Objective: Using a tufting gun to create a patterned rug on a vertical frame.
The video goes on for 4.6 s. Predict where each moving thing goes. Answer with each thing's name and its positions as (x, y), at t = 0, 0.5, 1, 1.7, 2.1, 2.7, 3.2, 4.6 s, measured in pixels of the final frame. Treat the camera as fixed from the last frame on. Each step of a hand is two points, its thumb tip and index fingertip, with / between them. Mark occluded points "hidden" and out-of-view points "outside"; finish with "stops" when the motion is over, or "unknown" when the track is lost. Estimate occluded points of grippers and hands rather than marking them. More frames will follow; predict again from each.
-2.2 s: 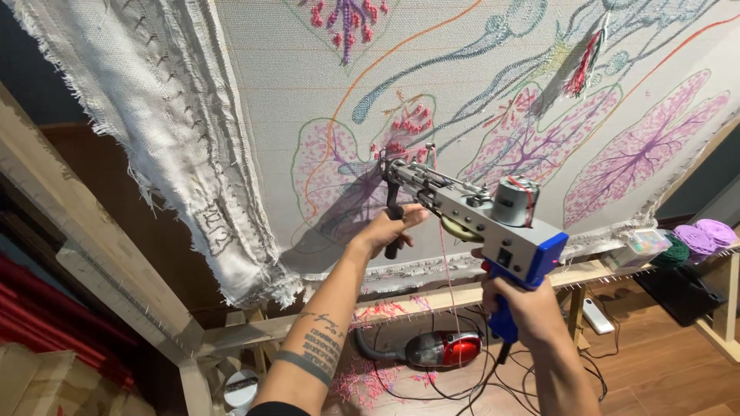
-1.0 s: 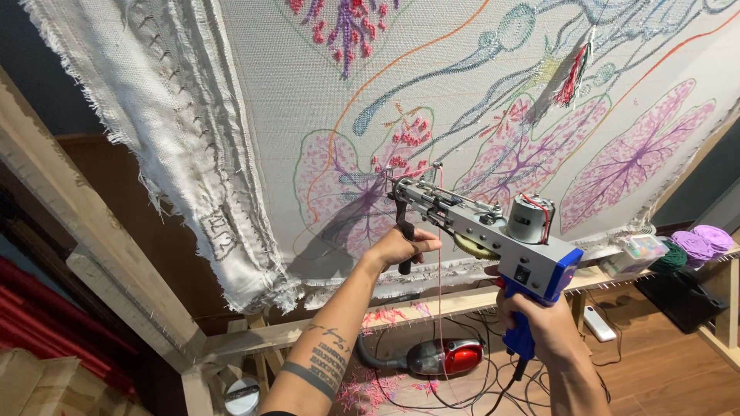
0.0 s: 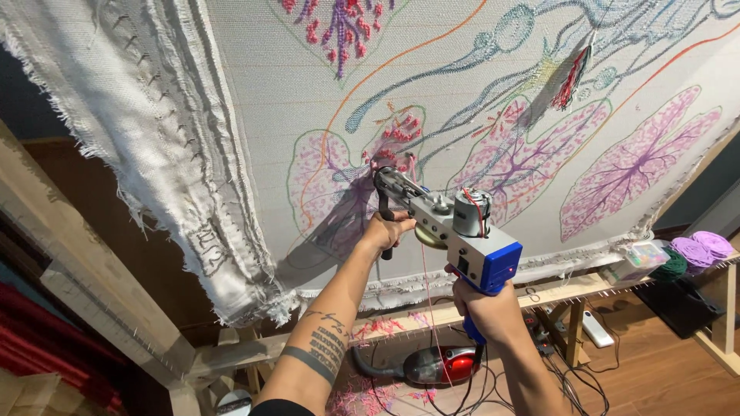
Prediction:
silver and blue tufting gun: (451, 231) (459, 224) (514, 249) (524, 248) (534, 250) (510, 255) (497, 247) (485, 225)
pink yarn strand: (424, 266) (438, 264) (452, 280) (447, 275) (446, 274) (452, 290) (446, 281) (447, 265)
left hand: (415, 224)/(410, 220) (418, 219)/(414, 215) (449, 241)/(455, 239) (451, 248)/(448, 248) (446, 246)/(444, 246) (442, 266)/(441, 264) (440, 255)/(439, 249) (441, 228)/(441, 225)
right hand: (461, 289)/(455, 268) (465, 286)/(456, 263) (535, 322)/(520, 287) (539, 328)/(522, 286) (545, 325)/(528, 282) (525, 327)/(505, 296) (510, 315)/(495, 287) (494, 292)/(481, 264)

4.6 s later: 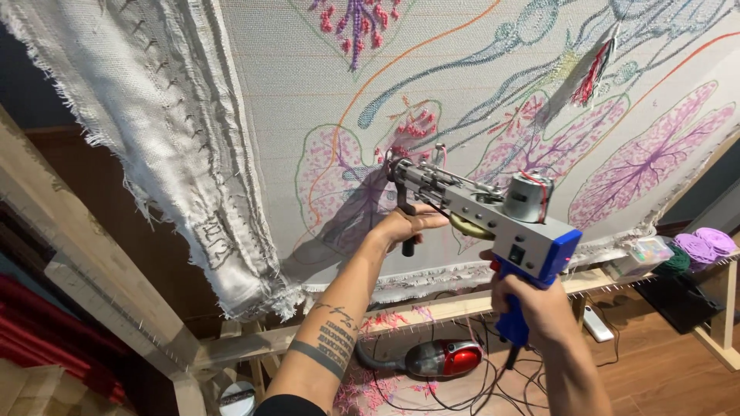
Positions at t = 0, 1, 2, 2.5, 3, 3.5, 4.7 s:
silver and blue tufting gun: (491, 220) (551, 247) (566, 252) (556, 257) (554, 265) (551, 269) (523, 246)
pink yarn strand: (451, 260) (453, 270) (486, 268) (482, 274) (479, 278) (477, 282) (427, 284)
left hand: (445, 222)/(445, 219) (472, 234)/(476, 240) (389, 184)/(394, 185) (405, 197)/(398, 199) (389, 171)/(387, 168) (380, 172)/(379, 170) (431, 249)/(437, 253)
right hand: (502, 287)/(488, 259) (571, 329)/(544, 284) (574, 334)/(554, 295) (567, 340)/(548, 304) (567, 349)/(548, 315) (563, 350)/(541, 314) (554, 312)/(521, 291)

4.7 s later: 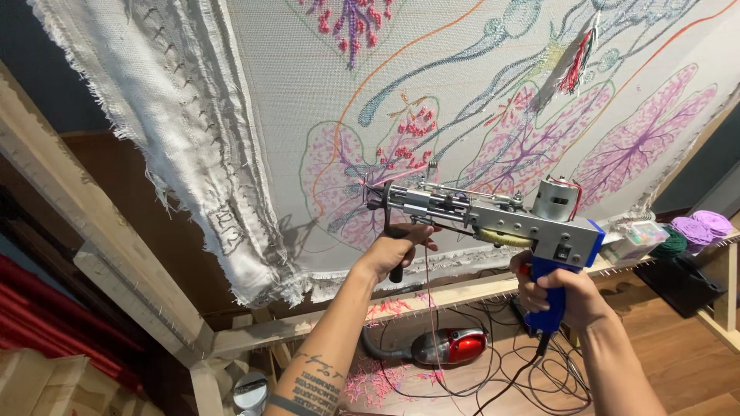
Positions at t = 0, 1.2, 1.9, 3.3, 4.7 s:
silver and blue tufting gun: (515, 225) (522, 224) (470, 198) (344, 228) (450, 216)
pink yarn strand: (427, 266) (447, 264) (411, 260) (486, 96) (378, 271)
left hand: (429, 232)/(435, 237) (434, 239)/(437, 237) (402, 220)/(412, 219) (291, 256)/(299, 255) (364, 221)/(374, 223)
right hand: (544, 284)/(514, 268) (547, 291)/(523, 263) (483, 247)/(451, 249) outside (393, 278)/(380, 264)

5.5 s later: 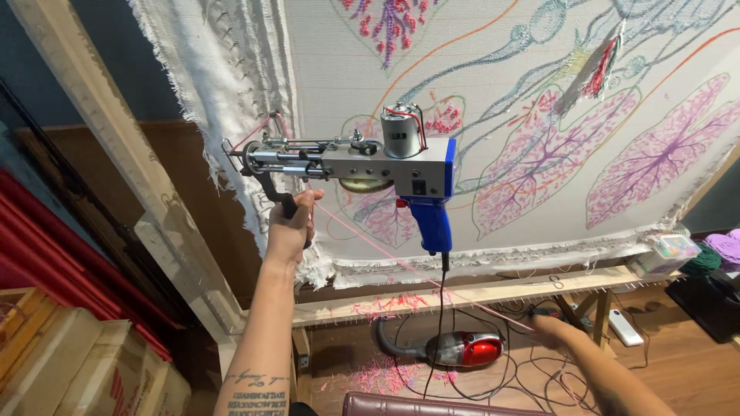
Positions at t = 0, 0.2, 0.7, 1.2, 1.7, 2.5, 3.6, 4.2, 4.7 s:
silver and blue tufting gun: (370, 168) (375, 171) (371, 194) (336, 223) (337, 242) (410, 216) (527, 226) (529, 228) (519, 228)
pink yarn strand: (416, 268) (433, 259) (325, 258) (317, 108) (280, 300) (332, 293) (430, 259) (457, 243) (448, 242)
left hand: (310, 194)/(319, 196) (312, 198)/(323, 199) (314, 218)/(323, 217) (281, 242)/(289, 242) (276, 260)/(284, 261) (328, 238)/(336, 237) (432, 231)/(429, 235) (438, 221)/(433, 234) (433, 220)/(424, 236)
right hand: (537, 337)/(543, 336) (566, 308)/(578, 330) (404, 69)/(399, 103) outside/(303, 20) (403, 149)/(421, 159) (437, 261)/(427, 255) (539, 267)/(534, 264) (538, 268)/(539, 265) (527, 267)/(528, 267)

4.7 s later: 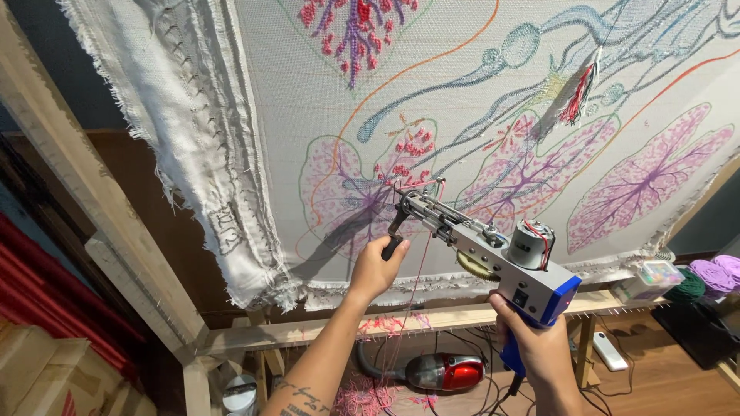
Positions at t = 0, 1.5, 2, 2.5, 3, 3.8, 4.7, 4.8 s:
silver and blue tufting gun: (491, 257) (427, 235) (434, 229) (444, 233) (490, 259) (518, 265) (529, 270) (530, 270)
pink yarn strand: (421, 268) (396, 265) (401, 263) (399, 267) (418, 277) (419, 283) (422, 290) (423, 290)
left hand: (405, 245)/(396, 261) (374, 216)/(369, 222) (375, 213)/(367, 221) (389, 218)/(384, 226) (435, 250)/(442, 251) (435, 265)/(433, 267) (433, 271)/(437, 275) (432, 270)/(436, 274)
right hand: (497, 302)/(500, 300) (423, 280)/(431, 276) (422, 272)/(426, 275) (436, 278)/(443, 269) (492, 313)/(499, 304) (517, 325)/(510, 304) (536, 333)/(527, 313) (535, 333)/(529, 314)

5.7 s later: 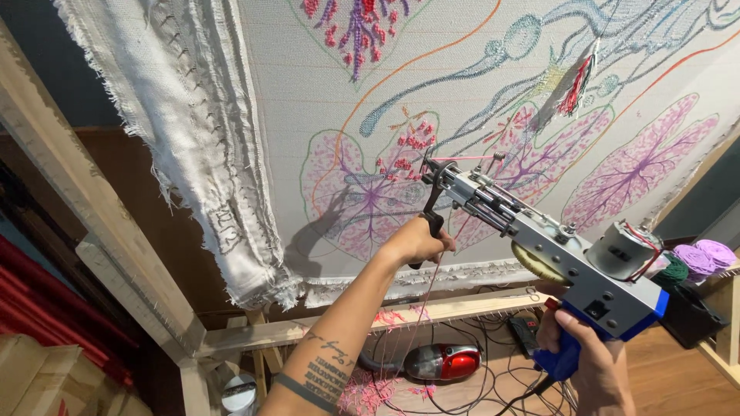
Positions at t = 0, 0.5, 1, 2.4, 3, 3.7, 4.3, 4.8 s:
silver and blue tufting gun: (557, 248) (541, 254) (543, 259) (527, 267) (512, 258) (508, 264) (498, 254) (487, 240)
pink yarn strand: (436, 273) (453, 265) (454, 269) (446, 275) (428, 281) (420, 284) (416, 276) (413, 266)
left hand: (444, 248)/(448, 252) (402, 196)/(407, 201) (392, 176)/(394, 178) (396, 205)/(397, 208) (446, 250)/(446, 240) (436, 244)/(435, 245) (437, 238)/(433, 243) (430, 226)/(426, 234)
right hand: (561, 316)/(552, 294) (546, 313)/(544, 289) (547, 319)/(538, 300) (534, 323)/(524, 305) (520, 316)/(510, 295) (516, 317)/(506, 292) (508, 312)/(505, 292) (492, 295)/(483, 275)

